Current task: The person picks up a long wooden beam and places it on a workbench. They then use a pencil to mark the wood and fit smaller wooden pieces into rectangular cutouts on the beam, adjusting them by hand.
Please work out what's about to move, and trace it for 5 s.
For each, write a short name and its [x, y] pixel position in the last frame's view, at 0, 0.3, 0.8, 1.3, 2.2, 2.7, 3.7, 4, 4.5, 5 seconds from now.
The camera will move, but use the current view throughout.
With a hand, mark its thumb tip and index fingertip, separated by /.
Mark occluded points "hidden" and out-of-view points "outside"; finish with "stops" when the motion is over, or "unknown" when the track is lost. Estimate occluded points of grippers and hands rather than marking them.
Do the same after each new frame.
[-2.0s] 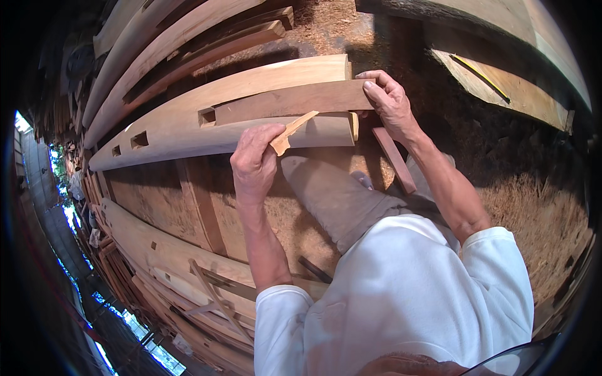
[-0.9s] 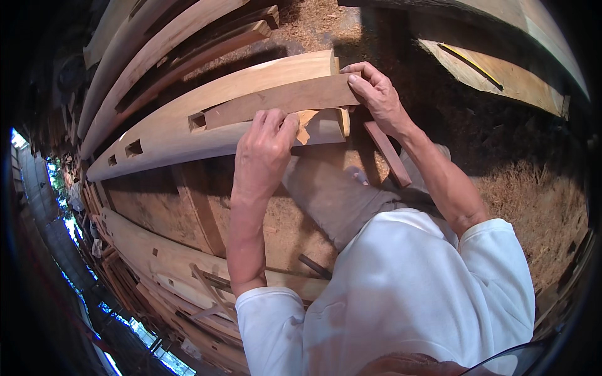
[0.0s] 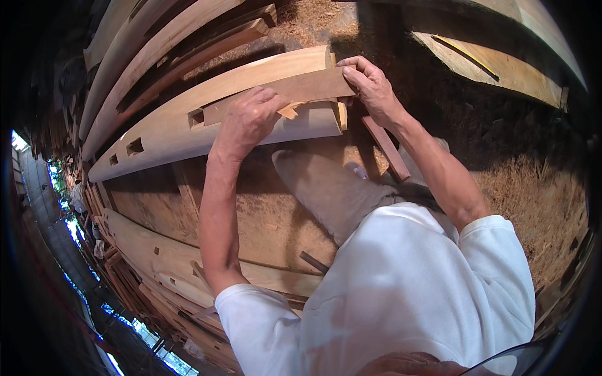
small pale wood shim: [289, 110] [293, 130] [288, 124] [285, 124] [297, 125] [293, 112] [294, 116] [295, 113] [298, 112] [303, 112]
left hand: [274, 111]/[282, 105] [276, 130]/[287, 116] [278, 127]/[286, 112] [279, 127]/[284, 113] [278, 126]/[290, 114] [278, 114]/[288, 103] [274, 112]/[286, 102] [280, 114]/[290, 104] [282, 113]/[288, 106] [289, 111]/[290, 109]

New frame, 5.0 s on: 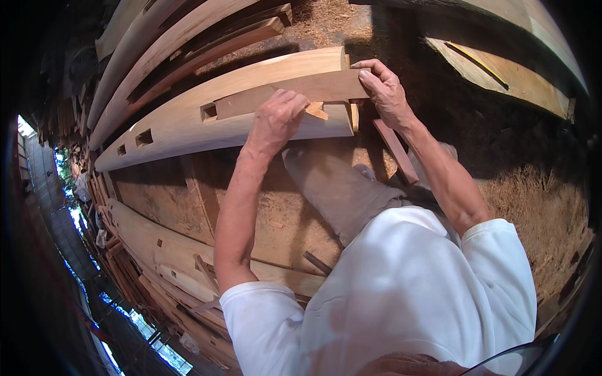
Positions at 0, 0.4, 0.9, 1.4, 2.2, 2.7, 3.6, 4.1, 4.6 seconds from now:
thin flat brown wooden slat: [293, 87] [295, 86] [290, 90] [290, 89] [292, 86] [292, 83] [288, 75] [288, 76] [299, 73]
small pale wood shim: [316, 110] [314, 103] [308, 106] [303, 107] stops
thick dark reddish wooden block: [397, 151] [397, 151] [397, 151] [397, 151] [414, 138] [438, 130] [349, 132] [343, 127] [352, 137]
left hand: [302, 108]/[302, 106] [299, 104]/[300, 98] [292, 107]/[297, 100] [365, 108]/[375, 102] [354, 72]/[351, 65] [362, 70]/[355, 61] [366, 76]/[367, 57] [356, 85]/[364, 64] [389, 77]/[376, 64]
right hand: [361, 72]/[353, 68] [355, 69]/[348, 67] [356, 69]/[348, 67] [356, 68]/[353, 70] [422, 161]/[424, 131] [457, 194]/[468, 156] [427, 164]/[426, 121] [419, 169]/[421, 123] [428, 166]/[429, 123]

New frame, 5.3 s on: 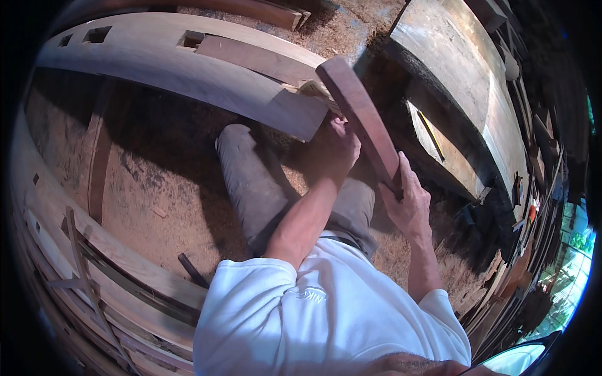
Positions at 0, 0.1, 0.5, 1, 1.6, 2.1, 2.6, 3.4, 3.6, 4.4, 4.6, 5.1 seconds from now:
thin flat brown wooden slat: [278, 66] [273, 66] hidden hidden hidden hidden [339, 137] [394, 151] [396, 150] [338, 123] [340, 119] [338, 105]
thick dark reddish wooden block: [363, 122] [359, 124] [395, 131] [356, 199] [336, 194] stops
left hand: [353, 112]/[350, 105] [351, 112]/[350, 105] [335, 124]/[326, 109] [293, 85]/[278, 85] [284, 72]/[269, 88] [289, 66]/[275, 84] [294, 65]/[281, 82] [331, 107]/[323, 105] [364, 112]/[362, 114] [275, 68]/[314, 76] [279, 66]/[309, 77] [284, 68]/[293, 60]
right hand: [382, 189]/[400, 152] [380, 188]/[400, 152] [382, 192]/[401, 165] [346, 187]/[352, 184] [288, 134]/[287, 123] [301, 127]/[302, 119] [348, 141]/[353, 137] [426, 204]/[431, 199] [420, 217]/[434, 210] [394, 208]/[428, 188] [400, 197]/[434, 177] [394, 176]/[400, 158]

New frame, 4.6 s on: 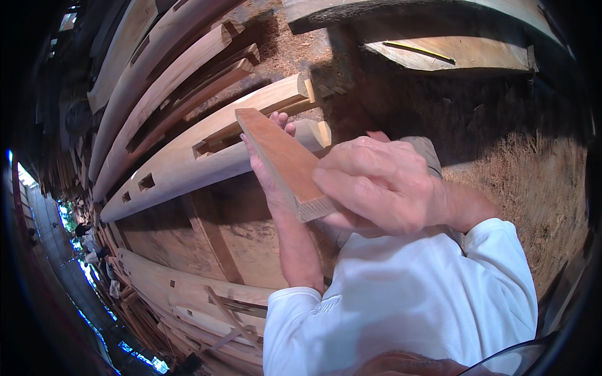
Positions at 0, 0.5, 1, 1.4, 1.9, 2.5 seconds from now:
thin flat brown wooden slat: [280, 155] [293, 127] [279, 135] [268, 138] [271, 133] [266, 118]
left hand: [240, 140]/[271, 118] [243, 139]/[247, 124] [246, 151]/[237, 137] [246, 151]/[238, 140] [244, 141]/[262, 145] [209, 134]/[213, 143]
right hand: [326, 201]/[327, 175] [396, 135]/[385, 115] [369, 120]/[358, 105] [357, 107]/[351, 105] [345, 98]/[339, 96] [329, 87]/[326, 83]

